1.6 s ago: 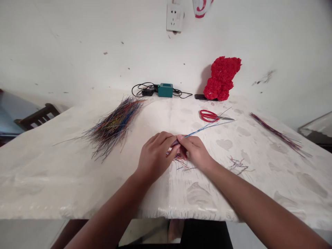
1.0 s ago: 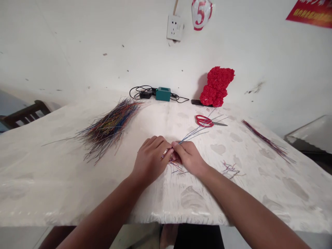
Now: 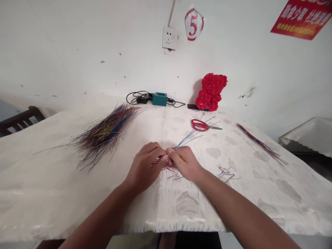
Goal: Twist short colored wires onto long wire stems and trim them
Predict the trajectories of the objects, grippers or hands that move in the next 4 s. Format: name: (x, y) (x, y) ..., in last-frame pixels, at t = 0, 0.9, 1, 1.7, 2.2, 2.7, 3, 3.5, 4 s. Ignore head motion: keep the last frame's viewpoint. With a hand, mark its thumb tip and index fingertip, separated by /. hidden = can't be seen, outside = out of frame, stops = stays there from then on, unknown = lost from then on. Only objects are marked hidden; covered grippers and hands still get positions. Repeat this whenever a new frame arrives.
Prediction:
left hand: (164, 154)/(166, 161) (166, 156)/(165, 164) (165, 156)/(163, 165) (169, 159)/(173, 159) (172, 164)/(173, 163) (170, 162)/(170, 165) (170, 163)/(172, 166) (167, 163)/(170, 165) (167, 164)/(167, 166)
right hand: (167, 148)/(173, 166) (167, 148)/(176, 164) (167, 149)/(176, 164) (170, 145)/(175, 159) (168, 147)/(180, 163) (167, 151)/(177, 166) (168, 150)/(180, 166) (169, 150)/(179, 167) (168, 152)/(178, 169)

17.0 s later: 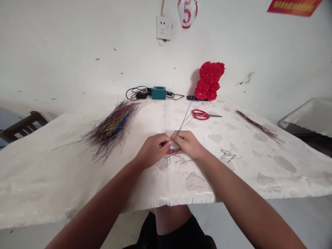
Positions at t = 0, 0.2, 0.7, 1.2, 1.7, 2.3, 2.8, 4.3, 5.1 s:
long blue wire stems: (183, 122) (194, 117) stops
left hand: (171, 142)/(170, 146) (172, 142)/(173, 141) (180, 162)/(179, 162) (177, 158)/(176, 162) (172, 152)/(172, 156) (186, 161)/(182, 164) (186, 159)/(187, 163) (170, 147)/(169, 151) (173, 162)/(175, 150)
right hand: (172, 135)/(179, 144) (181, 124)/(187, 134) (184, 123)/(188, 131) (187, 124)/(189, 130) (186, 124)/(188, 130) (186, 124)/(187, 130) stops

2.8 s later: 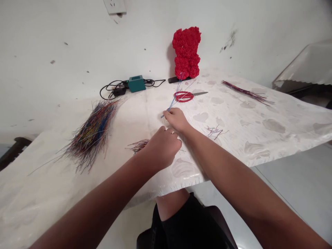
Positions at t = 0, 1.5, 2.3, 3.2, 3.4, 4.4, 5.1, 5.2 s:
pile of short colored wires: (141, 146) (141, 146) (154, 147) (156, 145) (156, 144) (148, 148) stops
single short thin wire: hidden hidden hidden hidden hidden (130, 150) (128, 140) hidden
left hand: (169, 149)/(171, 153) (149, 142)/(150, 145) (158, 155)/(158, 142) (158, 149)/(158, 138) (157, 148)/(159, 138) (125, 151)/(127, 151) (121, 144)/(122, 146) (141, 144)/(142, 146)

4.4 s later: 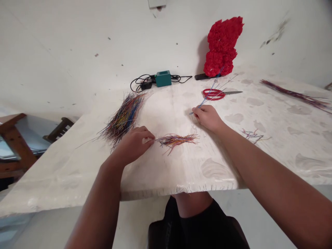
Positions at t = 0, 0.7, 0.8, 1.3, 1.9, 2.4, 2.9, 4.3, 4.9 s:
pile of short colored wires: (175, 140) (175, 140) (175, 140) (185, 140) (185, 134) (186, 139) stops
single short thin wire: (158, 140) (159, 130) hidden hidden hidden hidden hidden hidden hidden
left hand: (153, 140)/(155, 141) (153, 132)/(153, 135) (171, 136)/(171, 138) (184, 141)/(184, 143) (184, 134)/(184, 138) (179, 139)/(184, 143) (184, 153)/(189, 145) (183, 138)/(185, 141) (184, 141)/(187, 144)

